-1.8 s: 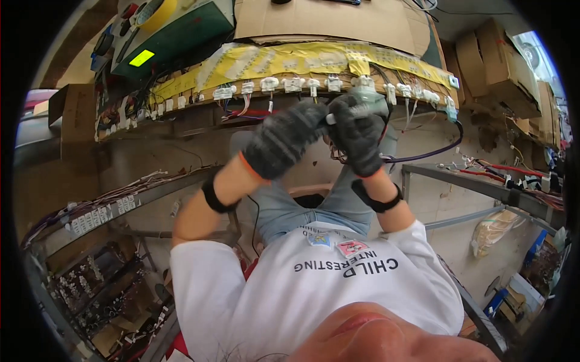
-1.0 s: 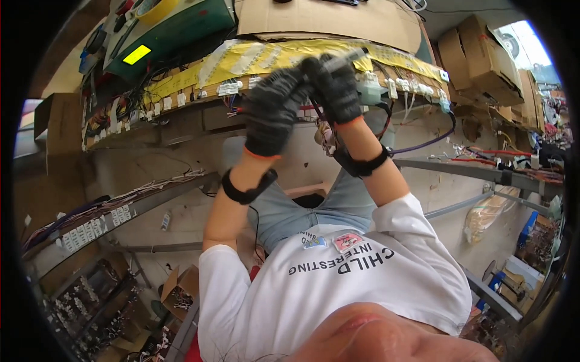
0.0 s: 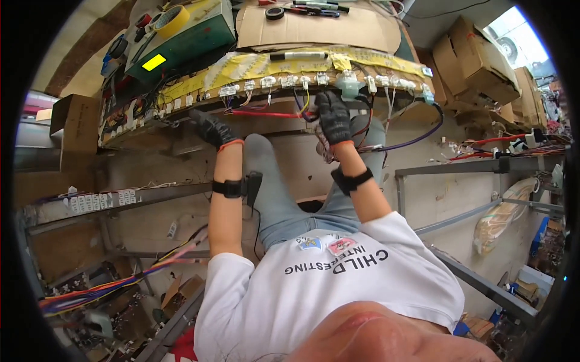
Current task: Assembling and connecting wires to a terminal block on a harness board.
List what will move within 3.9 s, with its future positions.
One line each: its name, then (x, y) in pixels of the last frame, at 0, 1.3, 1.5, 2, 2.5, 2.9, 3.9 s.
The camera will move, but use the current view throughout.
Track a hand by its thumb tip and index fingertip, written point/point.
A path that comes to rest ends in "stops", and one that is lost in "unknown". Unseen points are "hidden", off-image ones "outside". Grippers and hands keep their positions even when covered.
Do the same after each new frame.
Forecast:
multicolored wire harness with connectors: (324, 138) (295, 199) (298, 208) (341, 221) (306, 207) (343, 200) hidden
left hand: (204, 108)/(214, 96) (284, 150)/(283, 136) (358, 92)/(363, 96) (378, 175)/(385, 160) (301, 212)/(296, 184) (338, 206)/(338, 196) unknown
right hand: (320, 111)/(321, 108) (388, 162)/(385, 156) (392, 122)/(392, 115) (456, 117)/(457, 109) (390, 195)/(403, 173) (403, 198)/(406, 187) unknown

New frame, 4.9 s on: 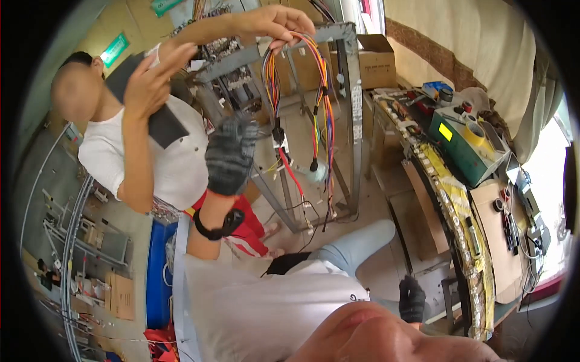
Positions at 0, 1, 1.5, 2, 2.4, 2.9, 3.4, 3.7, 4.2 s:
multicolored wire harness with connectors: (297, 38) (387, 235) (387, 287) (371, 267) (357, 259) (372, 200) (415, 189) (435, 185) (445, 186)
left hand: (251, 129)/(238, 117) (353, 230)/(359, 224) (367, 272)/(372, 274) (361, 225)/(360, 227) (365, 205)/(367, 210) (361, 203)/(364, 203) (405, 200)/(406, 200) (426, 201)/(426, 206) (435, 204)/(433, 212)
right hand: (405, 284)/(407, 279) (436, 319)/(433, 316) unknown

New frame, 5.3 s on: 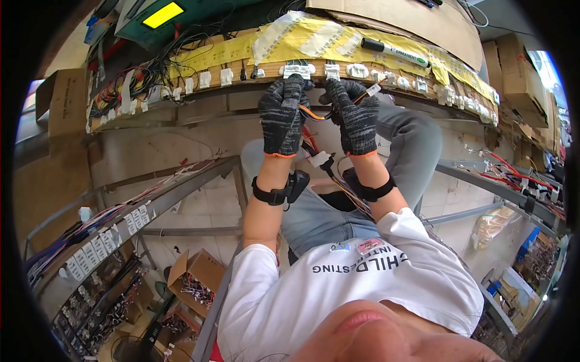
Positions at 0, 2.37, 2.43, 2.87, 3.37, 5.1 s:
multicolored wire harness with connectors: (349, 192) (372, 211) (372, 216) (365, 211) (357, 206) (361, 210)
left hand: (297, 82)/(305, 87) (253, 211)/(269, 189) (339, 211)/(343, 192) (287, 193)/(296, 180) (288, 174)/(293, 162) (294, 161)/(296, 155)
right hand: (333, 82)/(327, 90) (333, 87)/(328, 98) (329, 94)/(324, 106) (328, 79)/(323, 93) (327, 82)/(322, 89) (358, 97)/(349, 88)

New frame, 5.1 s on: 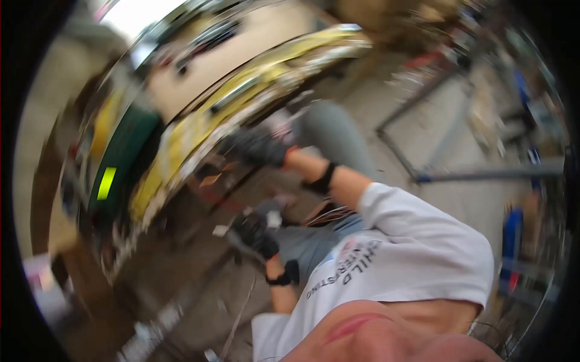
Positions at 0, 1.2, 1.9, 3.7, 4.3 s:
multicolored wire harness with connectors: (322, 215) (313, 213) (312, 219) (337, 187) (336, 179)
left hand: (252, 220)/(251, 214) (243, 243)/(247, 232) (260, 240)/(254, 230) (275, 179)/(254, 177) (275, 166)/(271, 160)
right hand: (237, 148)/(230, 146) (225, 141)/(225, 161) (222, 147)/(225, 155) (250, 134)/(245, 142) (246, 128)/(244, 140)

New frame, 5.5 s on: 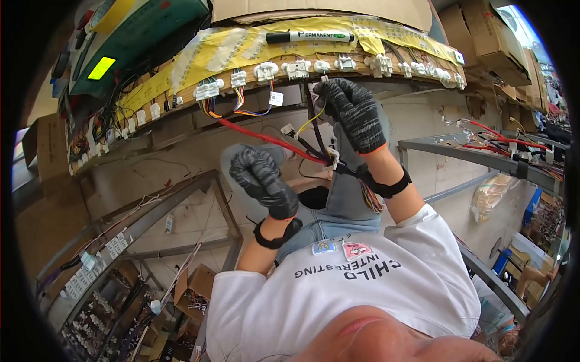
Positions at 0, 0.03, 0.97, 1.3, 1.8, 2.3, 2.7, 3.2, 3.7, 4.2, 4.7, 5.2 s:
multicolored wire harness with connectors: (364, 190) (364, 190) (344, 134) (340, 123) (355, 121) (415, 160) (393, 209) (402, 209) (406, 204) (408, 200) (409, 196) (404, 183)
left hand: (259, 163)/(260, 155) (265, 160)/(266, 153) (335, 132)/(331, 114) (312, 138)/(316, 129) (339, 173)/(338, 162) (434, 163)/(418, 149) (351, 193)/(356, 183) (404, 175)/(399, 135) (390, 152)/(393, 168) (376, 129)/(380, 112) (384, 127)/(381, 96) (378, 108)/(378, 104)
right hand: (329, 88)/(318, 91) (330, 88)/(319, 91) (343, 94)/(334, 94) (350, 82)/(342, 84) (358, 82)/(355, 82) (425, 142)/(414, 142) (440, 157)/(434, 159) (425, 199)/(415, 194) (419, 135)/(406, 123) (430, 140)/(415, 132) (410, 159)/(402, 156) (409, 130)/(404, 123)

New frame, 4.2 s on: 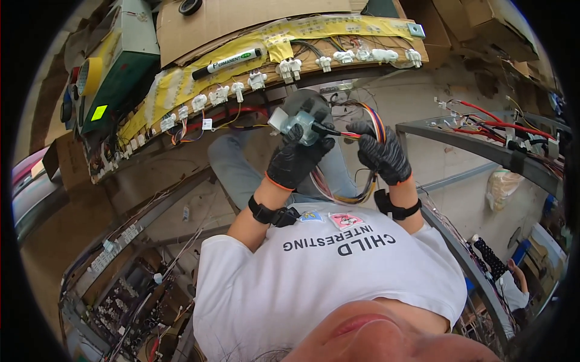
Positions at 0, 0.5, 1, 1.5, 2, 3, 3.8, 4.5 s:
multicolored wire harness with connectors: (343, 198) (345, 193) (343, 179) (338, 181) (337, 182) (300, 148) (291, 152) (307, 170)
left hand: (302, 130)/(315, 110) (306, 128)/(302, 98) (307, 109)/(311, 103) (303, 102)/(303, 92) (297, 113)/(313, 107) (340, 162)/(348, 150) (337, 147)/(348, 130) (321, 146)/(329, 137)
right hand: (368, 134)/(354, 126) (353, 154)/(348, 151) (349, 124)/(346, 117) (366, 105)/(358, 101) (397, 125)/(383, 121) (386, 155)/(391, 144) (330, 87)/(326, 82) (373, 111)/(351, 107)

